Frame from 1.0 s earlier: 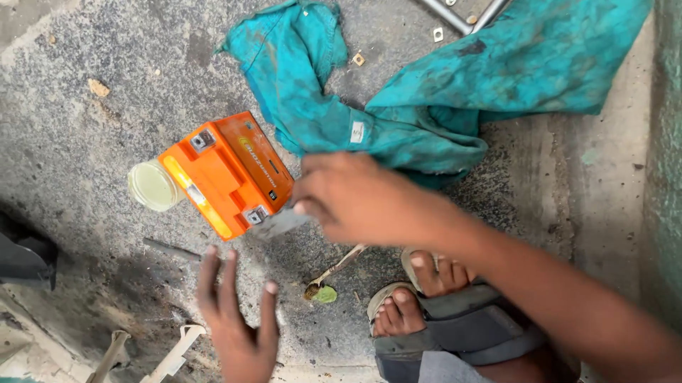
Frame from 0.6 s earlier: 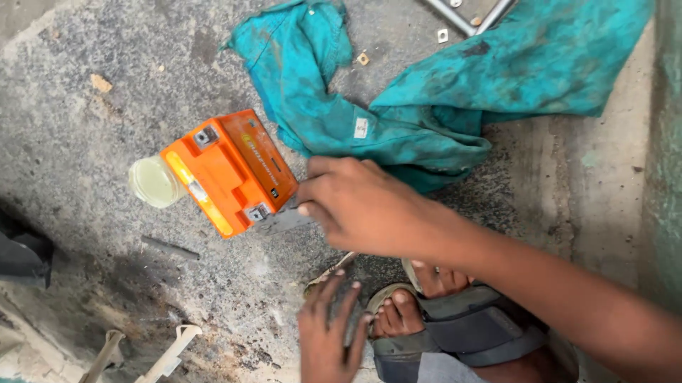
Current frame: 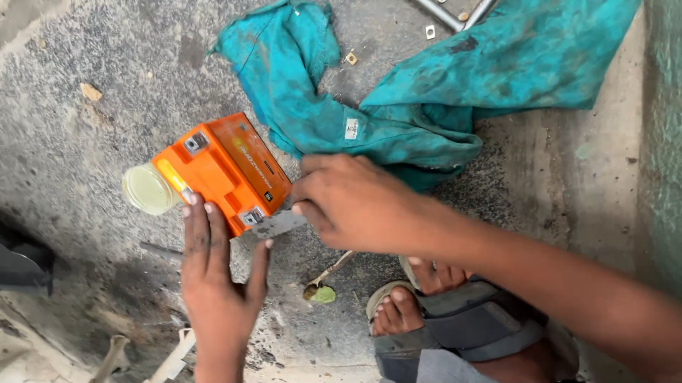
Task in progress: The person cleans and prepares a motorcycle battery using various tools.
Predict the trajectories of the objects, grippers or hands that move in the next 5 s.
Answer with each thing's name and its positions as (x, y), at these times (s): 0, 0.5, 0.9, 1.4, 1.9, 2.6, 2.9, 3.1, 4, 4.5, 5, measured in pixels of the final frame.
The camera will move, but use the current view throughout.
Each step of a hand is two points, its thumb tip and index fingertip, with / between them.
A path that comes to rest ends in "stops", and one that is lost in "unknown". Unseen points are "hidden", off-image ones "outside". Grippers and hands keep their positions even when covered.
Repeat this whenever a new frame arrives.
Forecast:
orange motorcycle battery: (222, 173) (222, 173) (222, 173) (222, 173) (222, 173) (222, 173) (222, 173) (222, 173) (234, 156) (233, 167) (236, 167)
flat grey metal scraper strip: (282, 222) (282, 223) (270, 216) (290, 215) (279, 220) (272, 209) (272, 222) (281, 218) (323, 156) (280, 183) (273, 177)
left hand: (263, 242)/(208, 201) (275, 243)/(214, 199) (278, 239)/(218, 194) (277, 236)/(218, 194) (274, 237)/(215, 196) (272, 238)/(217, 195) (273, 242)/(212, 193) (273, 242)/(211, 195) (248, 206)/(180, 129) (265, 202)/(188, 143) (263, 202)/(191, 144)
right hand: (304, 212)/(307, 210) (304, 212)/(306, 211) (294, 206)/(297, 206) (307, 206)/(310, 205) (298, 209)/(302, 209) (294, 206)/(297, 206) (291, 210)/(297, 209) (297, 206)/(300, 202) (343, 187)/(343, 193) (301, 217)/(306, 204) (295, 213)/(303, 206)

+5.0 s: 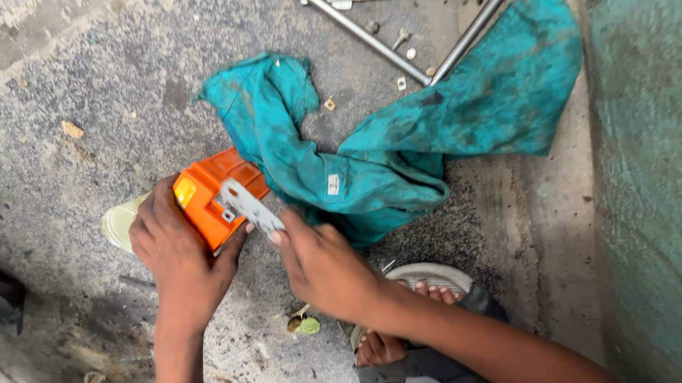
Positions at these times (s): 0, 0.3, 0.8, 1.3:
flat grey metal scraper strip: (254, 210) (257, 216) (243, 217) (240, 187)
right hand: (277, 244)/(285, 237) (278, 245)/(287, 241) (266, 250)/(276, 245) (261, 223)/(270, 218)

